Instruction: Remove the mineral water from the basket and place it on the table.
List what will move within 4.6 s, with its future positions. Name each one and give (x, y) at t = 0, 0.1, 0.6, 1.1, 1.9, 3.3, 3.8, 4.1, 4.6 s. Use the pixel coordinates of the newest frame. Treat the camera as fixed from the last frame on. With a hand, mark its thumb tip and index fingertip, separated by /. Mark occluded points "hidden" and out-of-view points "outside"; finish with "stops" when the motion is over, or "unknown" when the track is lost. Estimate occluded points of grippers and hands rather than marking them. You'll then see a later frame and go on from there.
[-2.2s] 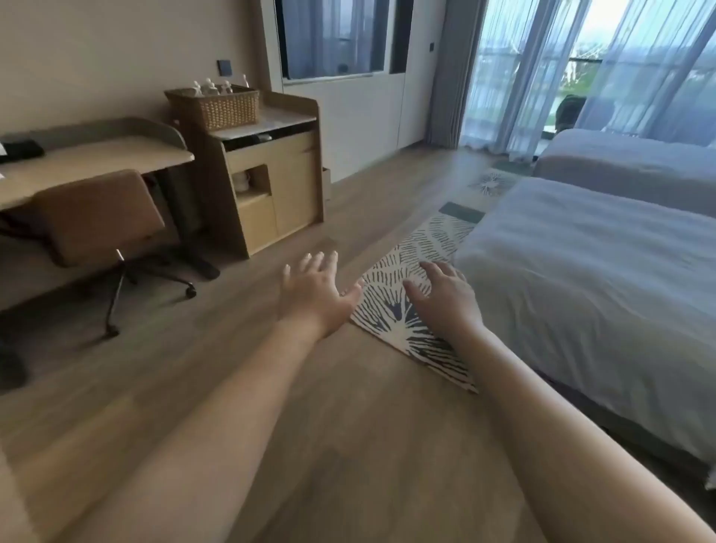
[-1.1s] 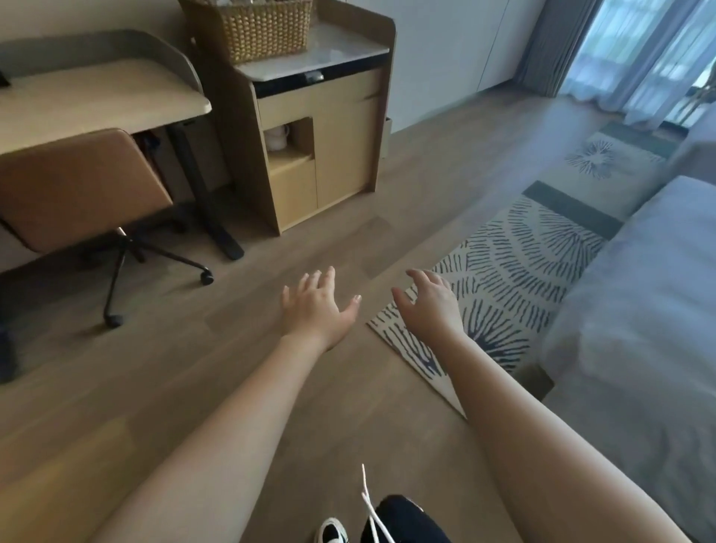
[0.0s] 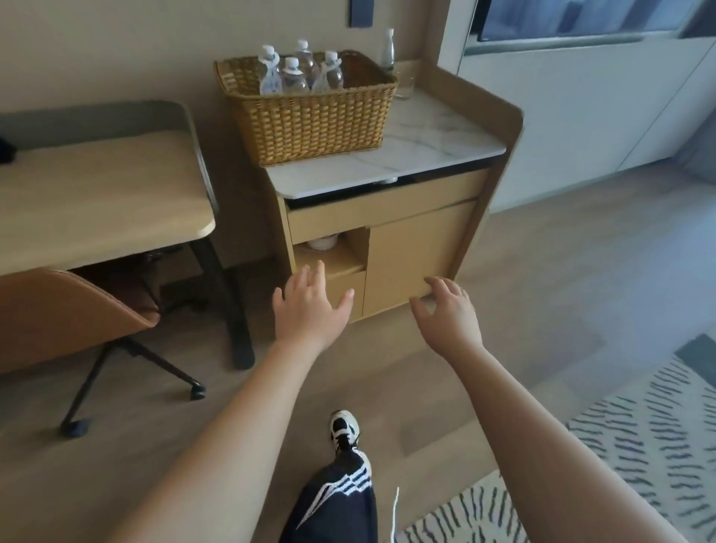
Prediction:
blue-label water bottle: (293, 81) (293, 81) (293, 81) (293, 81) (300, 91) (413, 58) (400, 72) stops
blue-label water bottle: (332, 74) (332, 74) (332, 74) (332, 74) (334, 82) (440, 54) (423, 74) (425, 75) (422, 81)
white paper bottle-neck tag: (322, 81) (322, 81) (322, 81) (322, 81) (325, 79) (436, 36) (425, 51) stops
white paper bottle-neck tag: hidden hidden (294, 74) (294, 74) (292, 80) (408, 44) (395, 60) (396, 59) hidden
left hand: (350, 286)/(319, 259) (343, 261)/(315, 237) (321, 106)/(291, 87) (315, 72)/(279, 48) (308, 90)/(295, 79) (425, 46)/(404, 47) (410, 63)/(389, 63) (412, 60)/(387, 58) (372, 36)/(356, 27)
right hand: (414, 296)/(426, 277) (402, 265)/(413, 248) (358, 113)/(365, 100) (350, 66)/(349, 52) (331, 89)/(323, 76) (438, 44)/(438, 41) (422, 63)/(427, 57) (425, 60)/(434, 48) (391, 32)/(390, 16)

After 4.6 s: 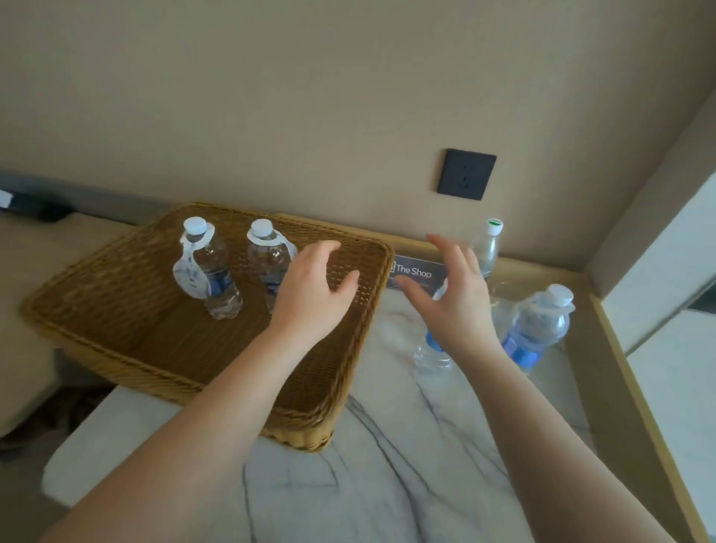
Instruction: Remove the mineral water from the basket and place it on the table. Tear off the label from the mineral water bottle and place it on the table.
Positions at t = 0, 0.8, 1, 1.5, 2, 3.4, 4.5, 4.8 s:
blue-label water bottle: (211, 270) (206, 267) (208, 267) (211, 251) (343, 207) (421, 387) stops
blue-label water bottle: (272, 263) (263, 267) (266, 269) (269, 255) (453, 224) (498, 398) (514, 405) (514, 405)
white paper bottle-neck tag: (284, 245) (278, 242) (281, 244) (301, 231) (526, 149) (514, 365) (539, 421) (563, 387)
white paper bottle-neck tag: (190, 271) (195, 247) (197, 247) (193, 225) (313, 148) (415, 379) (419, 415) (419, 415)
left hand: (356, 268)/(338, 237) (221, 253)/(186, 224) (221, 255)/(195, 235) (226, 235)/(201, 218) (364, 167)/(330, 160) (444, 393)/(421, 352) (534, 408)/(509, 348) (517, 405)/(499, 348)
right hand: (398, 276)/(426, 238) (233, 259)/(272, 216) (243, 261)/(271, 231) (253, 235)/(285, 217) (442, 168)/(497, 144) (482, 384)/(517, 353) (552, 424)/(545, 420) (583, 400)/(576, 397)

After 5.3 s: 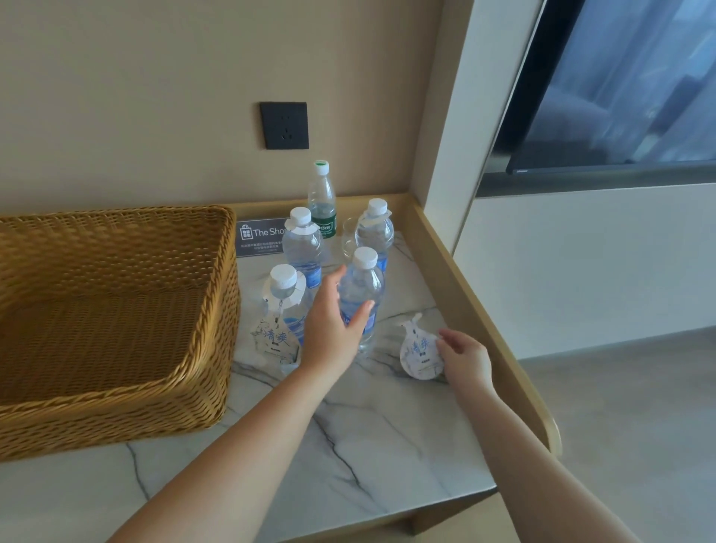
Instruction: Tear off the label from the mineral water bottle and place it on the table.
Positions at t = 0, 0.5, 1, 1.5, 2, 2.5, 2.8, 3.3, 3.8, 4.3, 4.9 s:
white paper bottle-neck tag: (420, 349) (427, 354) (437, 356) (437, 356) (437, 356) (437, 356) (437, 356) hidden hidden hidden hidden
white paper bottle-neck tag: (275, 329) (275, 329) (275, 329) (275, 329) (295, 330) (305, 317) (300, 270) (432, 339) (434, 352) (435, 342) (440, 340)
left hand: (370, 301)/(346, 268) (372, 299)/(347, 269) (374, 315)/(342, 269) (288, 304)/(284, 286) (288, 328)/(267, 298) (279, 318)/(270, 289) (280, 318)/(270, 290) (276, 321)/(264, 293) (278, 320)/(267, 293) (279, 320)/(266, 295) (345, 219)/(345, 202)
right hand: (439, 339)/(438, 331) (416, 385)/(419, 362) (415, 379)/(423, 347) (301, 334)/(310, 298) (307, 301)/(301, 291) (330, 331)/(330, 326) (331, 293)/(329, 287) (447, 353)/(447, 351) (443, 369)/(461, 361) (409, 379)/(422, 365) (409, 269)/(416, 253)

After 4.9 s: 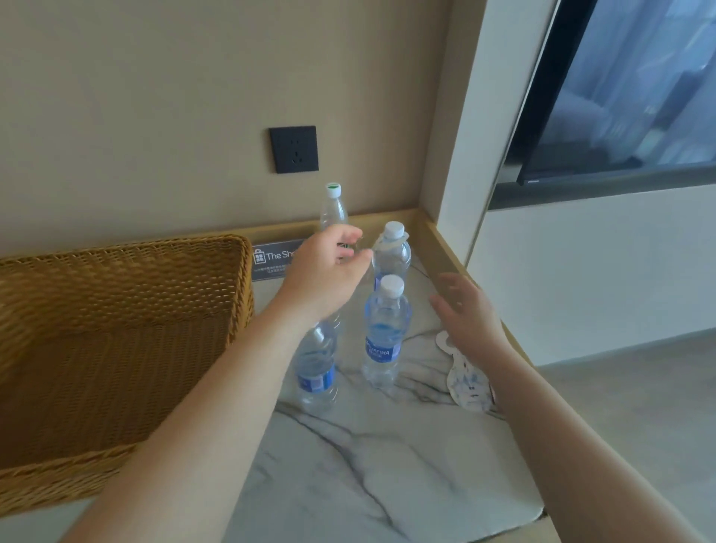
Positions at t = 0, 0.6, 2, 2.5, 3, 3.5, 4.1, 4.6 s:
white paper bottle-neck tag: (390, 240) (390, 240) (404, 257) (429, 270) (443, 353) (444, 344) (449, 350) (449, 350)
left hand: (369, 250)/(367, 232) (374, 205)/(381, 233) (389, 258)/(387, 233) (391, 259)/(383, 238) (391, 258)/(383, 239) (391, 257)/(384, 237) (390, 243)/(379, 219) (334, 262)/(300, 248)
right hand: (431, 292)/(437, 275) (412, 257)/(402, 241) (420, 276)/(421, 272) (448, 287)/(447, 283) (464, 362)/(462, 355) (407, 386)/(415, 355) (423, 325)/(429, 301) (364, 241)/(359, 240)

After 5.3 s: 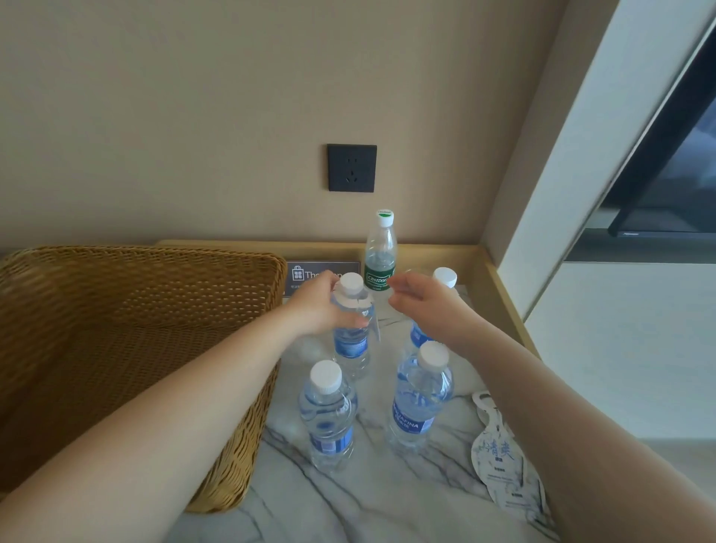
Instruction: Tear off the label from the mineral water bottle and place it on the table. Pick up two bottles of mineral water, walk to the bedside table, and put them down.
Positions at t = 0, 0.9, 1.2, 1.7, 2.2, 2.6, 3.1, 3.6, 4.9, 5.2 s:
blue-label water bottle: (329, 415) (329, 415) (329, 415) (329, 415) (329, 415) (329, 415) (329, 415) (329, 415) (329, 457) outside
blue-label water bottle: (420, 397) (420, 397) (420, 397) (420, 397) (420, 397) (420, 397) (420, 397) (420, 397) (413, 449) outside
white paper bottle-neck tag: (367, 311) (361, 326) (356, 298) (461, 295) (492, 441) (493, 425) (496, 422) (505, 451) stops
left hand: (369, 321)/(346, 287) (348, 334)/(355, 297) (349, 334)/(356, 298) (356, 326)/(346, 289) (358, 329)/(345, 296) (358, 328)/(342, 289) (361, 324)/(338, 284) (342, 380)/(299, 331) (362, 483)/(322, 412) outside/(296, 501)
right hand: (389, 296)/(386, 279) (377, 316)/(376, 310) (373, 289)/(374, 286) (485, 287)/(484, 290) (523, 435)/(510, 428) (459, 469)/(477, 437) (465, 456)/(481, 424) (402, 384)/(437, 338) (379, 467)/(432, 407) outside/(435, 524)

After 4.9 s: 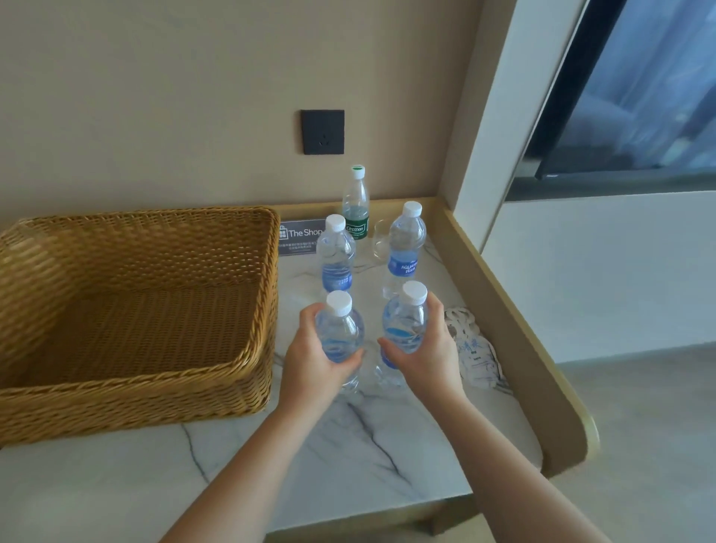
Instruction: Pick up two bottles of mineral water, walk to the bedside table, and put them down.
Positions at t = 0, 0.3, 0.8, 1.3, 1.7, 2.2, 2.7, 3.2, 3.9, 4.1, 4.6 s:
blue-label water bottle: (340, 339) (330, 398) (462, 494) outside hidden hidden hidden hidden hidden hidden hidden
blue-label water bottle: (402, 333) (405, 395) outside outside hidden hidden hidden hidden hidden hidden hidden
left hand: (367, 352)/(330, 308) (358, 418)/(322, 362) (489, 528)/(475, 450) outside unknown
right hand: (378, 343)/(413, 293) (376, 407)/(423, 354) outside/(625, 535) unknown

